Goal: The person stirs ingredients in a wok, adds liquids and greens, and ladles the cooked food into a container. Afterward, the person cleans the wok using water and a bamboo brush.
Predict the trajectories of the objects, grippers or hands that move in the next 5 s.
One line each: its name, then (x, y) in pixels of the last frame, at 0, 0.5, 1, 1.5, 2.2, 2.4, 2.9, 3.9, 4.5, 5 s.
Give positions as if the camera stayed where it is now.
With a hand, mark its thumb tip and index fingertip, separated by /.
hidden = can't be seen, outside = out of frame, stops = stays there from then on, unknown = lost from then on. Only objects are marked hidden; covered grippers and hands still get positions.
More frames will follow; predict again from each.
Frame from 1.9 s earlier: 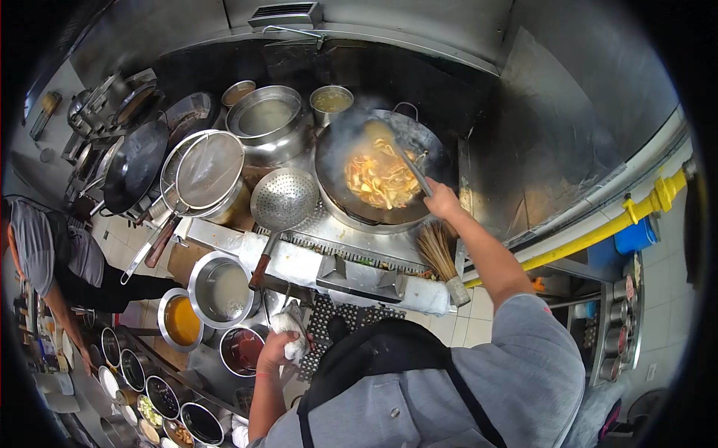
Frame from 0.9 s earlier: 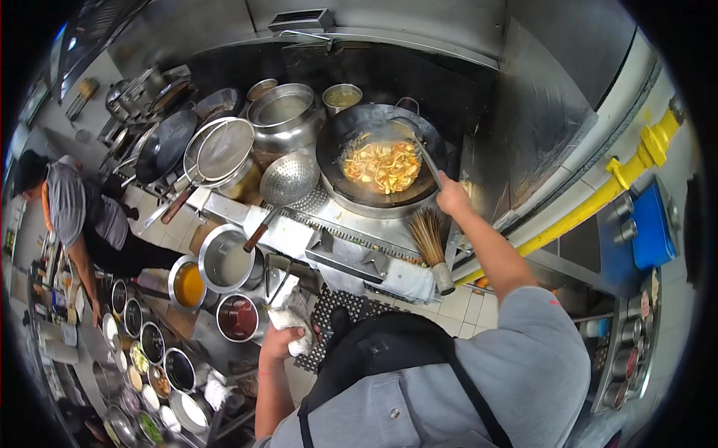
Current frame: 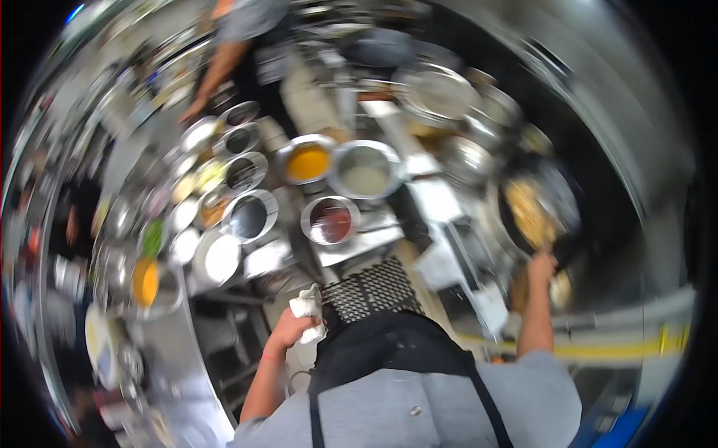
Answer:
long metal ladle with wooden grip: (546, 237) hidden hidden hidden hidden hidden (534, 240) (547, 235) (543, 237) (340, 167)
white cloth: (309, 312) (179, 347) (175, 349) (174, 348) (184, 351) (160, 307) (295, 242) (343, 206) (363, 230) (317, 227)
handful of cut green onions: hidden (124, 249) (145, 246) (140, 222) (222, 130) (492, 103) (528, 211) stops
left hand: (313, 322)/(316, 312) (180, 340)/(179, 340) (175, 342)/(175, 343) (175, 342)/(175, 342) (182, 344)/(186, 343) (156, 299)/(163, 294) (298, 233)/(305, 225) (349, 207)/(352, 200) (369, 226)/(372, 226) (325, 226)/(330, 220)
right hand: (533, 254)/(544, 246) (170, 213)/(163, 202) (152, 242)/(148, 235) (140, 229)/(142, 224) (205, 128)/(205, 131) (480, 96)/(476, 98) (544, 206)/(549, 201) (535, 268)/(537, 264) (544, 297)/(549, 282) (353, 185)/(356, 180)

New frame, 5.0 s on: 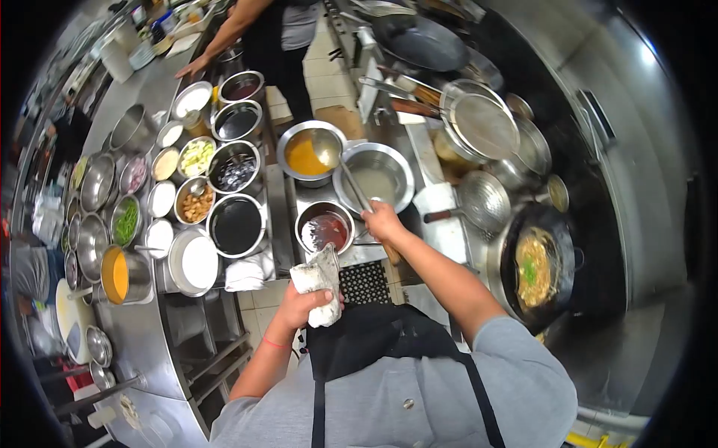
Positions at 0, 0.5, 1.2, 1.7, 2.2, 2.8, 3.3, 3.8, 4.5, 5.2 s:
long metal ladle with wooden grip: (352, 185) (327, 174) (520, 274) (563, 325) (537, 318) (547, 298) (547, 298) (551, 283) (561, 303) (559, 303)
white cloth: (319, 287) (261, 237) (384, 272) (427, 352) (458, 332) (513, 272) stops
left hand: (329, 293)/(334, 277) (268, 242)/(277, 229) (398, 282)/(396, 276) (418, 350)/(431, 345) (453, 336)/(456, 328) (523, 270)/(522, 275) (526, 269)/(521, 277) (521, 269)/(520, 279) stops
right hand: (364, 214)/(367, 205) (335, 194)/(336, 195) (528, 333)/(516, 318) (541, 361)/(554, 352) (523, 363)/(535, 350) (535, 318)/(537, 317) (541, 322)/(542, 316) (546, 315)/(550, 307) (550, 321)/(552, 318) (546, 321)/(549, 320)

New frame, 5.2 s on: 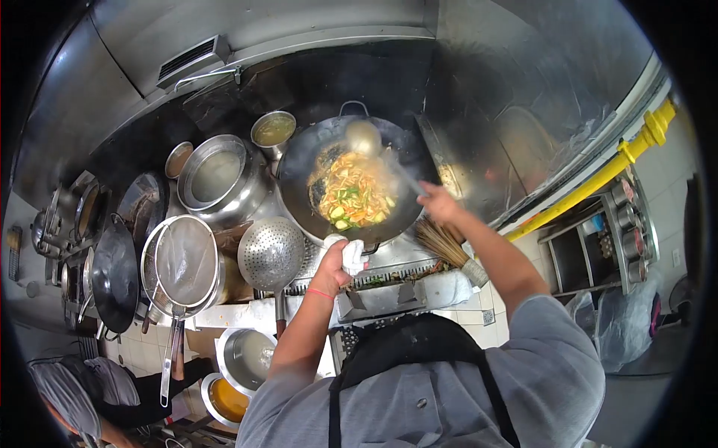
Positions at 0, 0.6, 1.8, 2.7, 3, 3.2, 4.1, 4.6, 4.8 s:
large black wok: (352, 181) (353, 182) outside hidden hidden hidden hidden hidden hidden
long metal ladle with wooden grip: (402, 174) (404, 221) outside hidden hidden hidden hidden hidden hidden
white cloth: (348, 253) (350, 253) outside outside outside outside stops
left hand: (349, 239)/(360, 241) (352, 237)/(362, 242) outside outside outside outside outside outside outside
right hand: (421, 203)/(421, 190) (424, 233)/(419, 232) outside unknown

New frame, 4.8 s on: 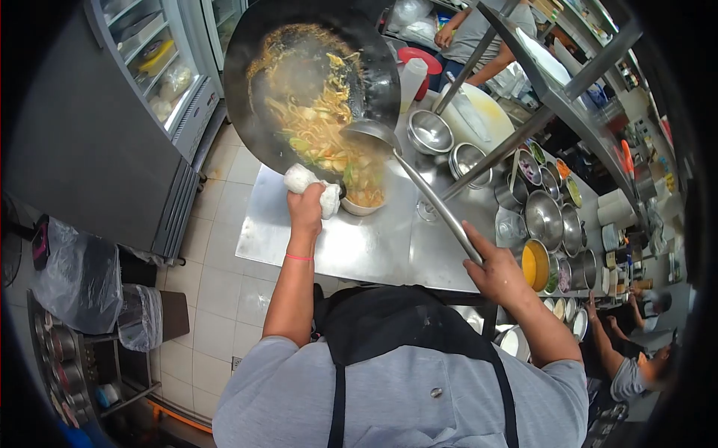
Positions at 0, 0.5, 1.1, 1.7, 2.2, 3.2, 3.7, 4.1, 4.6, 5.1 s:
large black wok: (312, 92) (318, 97) (324, 93) (321, 93) (323, 90) (323, 92) (323, 87) (330, 88) (321, 82) (324, 82)
long metal ladle with wooden grip: (426, 193) (430, 167) (443, 207) (436, 187) (419, 159) (437, 199) (442, 214) (398, 122) (420, 187) (410, 181)
right hand: (471, 264)/(469, 220) (471, 234)/(468, 195) (494, 281)/(490, 240) (486, 257)/(481, 221) (458, 219)/(455, 184) (486, 269)/(482, 232) (484, 288)/(484, 249) (437, 188)/(434, 148) (465, 239)/(455, 206) (450, 246)/(446, 208)

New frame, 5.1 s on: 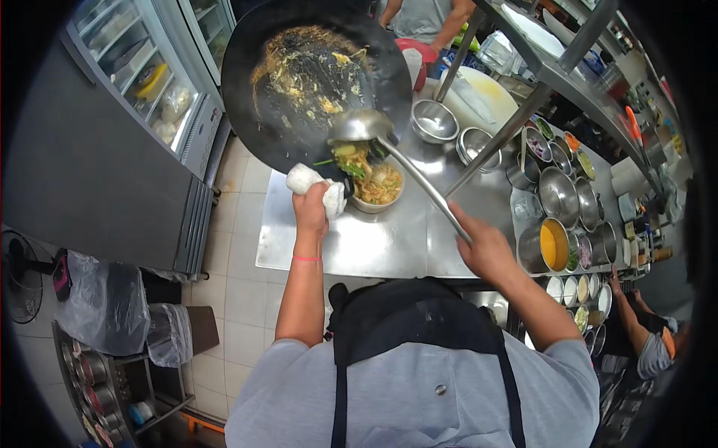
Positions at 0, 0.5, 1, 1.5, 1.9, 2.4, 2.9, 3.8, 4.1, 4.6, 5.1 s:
large black wok: (315, 87) (326, 89) (321, 90) (323, 91) (323, 87) (319, 92) (315, 92) (289, 112) (261, 129) (206, 171) (193, 198)
long metal ladle with wooden grip: (414, 175) (418, 185) (449, 186) (382, 126) (402, 92) (427, 201) (448, 195) (463, 213) (433, 235) (399, 241) (390, 266)
white cloth: (317, 188) (324, 185) (314, 187) (317, 188) (319, 188) (316, 183) (307, 183) (287, 208) (266, 230) (207, 265) (196, 290)
left hand: (323, 183)/(321, 179) (327, 177)/(328, 174) (319, 180)/(320, 177) (323, 183)/(322, 180) (324, 180)/(326, 176) (319, 174)/(320, 172) (312, 175)/(312, 173) (292, 198)/(295, 196) (270, 221)/(271, 219) (203, 257)/(210, 257) (191, 285)/(198, 285)
right hand: (461, 236)/(453, 198) (476, 254)/(469, 215) (506, 248)/(496, 214) (433, 188)/(422, 153) (443, 157)/(435, 121) (481, 275)/(475, 234) (507, 263)/(497, 226) (511, 275)/(505, 243) (474, 303)/(469, 272) (409, 314)/(422, 280) (385, 338)/(404, 308)

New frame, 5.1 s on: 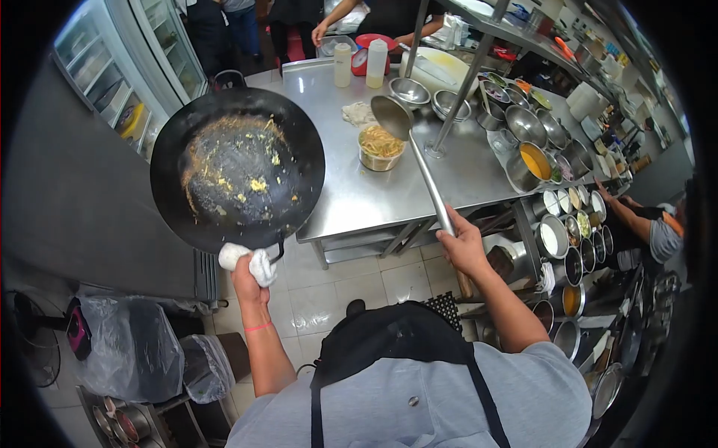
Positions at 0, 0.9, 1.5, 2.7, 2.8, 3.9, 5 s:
large black wok: (238, 171) (570, 385) outside outside stops
long metal ladle with wooden grip: (425, 172) (562, 434) outside outside (599, 444) outside (612, 427)
white cloth: (250, 262) (489, 402) (559, 443) (560, 407) (559, 407) (561, 399) (561, 399)
left hand: (247, 253)/(255, 251) (511, 408)/(504, 416) (560, 446)/outside (562, 408)/(570, 402) (562, 408)/(570, 402) (561, 400)/(565, 392) (594, 386)/(593, 387)
right hand: (442, 234)/(446, 205) outside outside outside (588, 447)/outside outside (603, 435)/(602, 437)

